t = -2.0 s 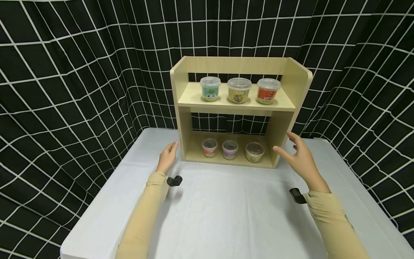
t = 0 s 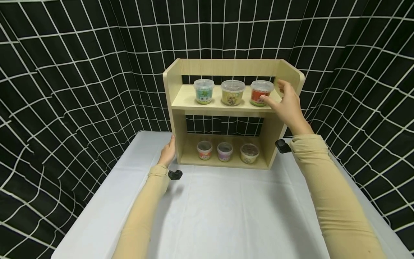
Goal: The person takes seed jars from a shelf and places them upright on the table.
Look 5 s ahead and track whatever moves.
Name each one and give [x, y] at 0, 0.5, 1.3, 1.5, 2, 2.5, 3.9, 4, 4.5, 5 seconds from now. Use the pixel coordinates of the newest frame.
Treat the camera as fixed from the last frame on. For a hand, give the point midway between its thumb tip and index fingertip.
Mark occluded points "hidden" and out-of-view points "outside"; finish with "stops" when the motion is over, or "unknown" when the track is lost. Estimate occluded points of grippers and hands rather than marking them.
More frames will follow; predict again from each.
seed jar with red label: [261, 94] [261, 94] [262, 93] [262, 93] [262, 93] [266, 91] [250, 102] [247, 104] [232, 117] [222, 129]
right hand: [275, 87] [271, 88] [270, 89] [269, 89] [269, 89] [274, 87] [258, 100] [255, 102] [240, 116] [230, 127]

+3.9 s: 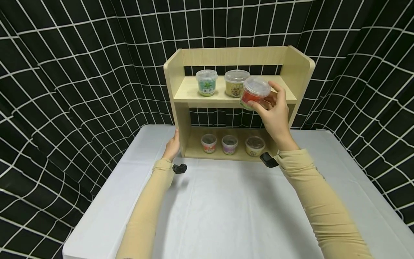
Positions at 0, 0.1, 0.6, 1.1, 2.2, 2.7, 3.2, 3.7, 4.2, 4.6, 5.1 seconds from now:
seed jar with red label: [255, 94] [252, 97] [236, 111] [226, 123] [214, 145] [210, 153] [208, 161] [206, 164] stops
right hand: [263, 92] [260, 94] [245, 109] [234, 121] [221, 143] [217, 151] [213, 159] [213, 162] [211, 164] stops

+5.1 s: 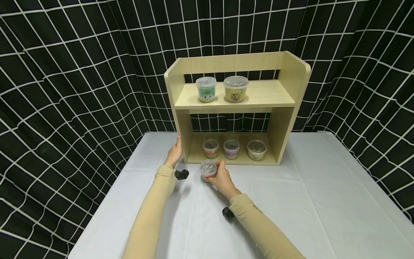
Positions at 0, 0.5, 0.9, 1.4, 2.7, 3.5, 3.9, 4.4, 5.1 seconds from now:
right hand: [214, 171] [215, 172] [221, 169] [228, 154] [244, 97] [247, 84] [247, 83] [244, 85] [242, 86]

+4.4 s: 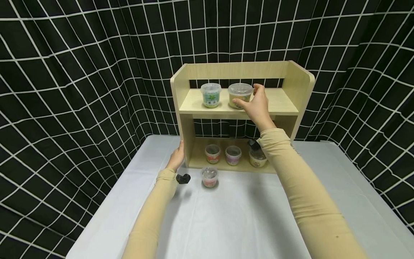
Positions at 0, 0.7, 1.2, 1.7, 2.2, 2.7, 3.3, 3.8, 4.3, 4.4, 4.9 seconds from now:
wide seed jar with yellow label: [240, 96] [240, 96] [240, 96] [241, 95] [242, 90] [240, 94] [237, 109] [236, 126] [235, 140] [235, 142] [235, 156]
right hand: [248, 91] [246, 92] [247, 92] [248, 91] [248, 87] [248, 91] [246, 107] [245, 125] [243, 138] [243, 141] [243, 154]

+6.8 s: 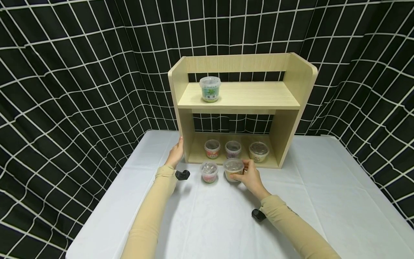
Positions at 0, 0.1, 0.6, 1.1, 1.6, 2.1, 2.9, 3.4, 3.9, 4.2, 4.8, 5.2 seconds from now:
right hand: [241, 169] [240, 169] [241, 171] [240, 172] [240, 172] [239, 164] [235, 139] [232, 120] [234, 104] [231, 94] [224, 83] [221, 83]

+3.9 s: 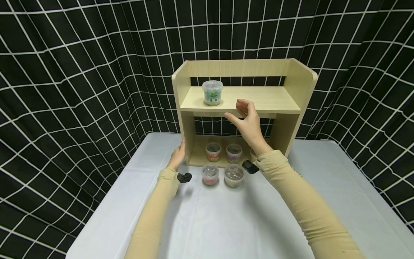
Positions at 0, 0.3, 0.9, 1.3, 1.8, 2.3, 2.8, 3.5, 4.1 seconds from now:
seed jar with green label: [212, 93] [212, 93] [212, 93] [212, 93] [213, 93] [213, 93] [213, 92] [223, 88] [236, 92]
right hand: [236, 107] [233, 97] [227, 87] [223, 87] [220, 88] [219, 88] [219, 90] [229, 86] [242, 92]

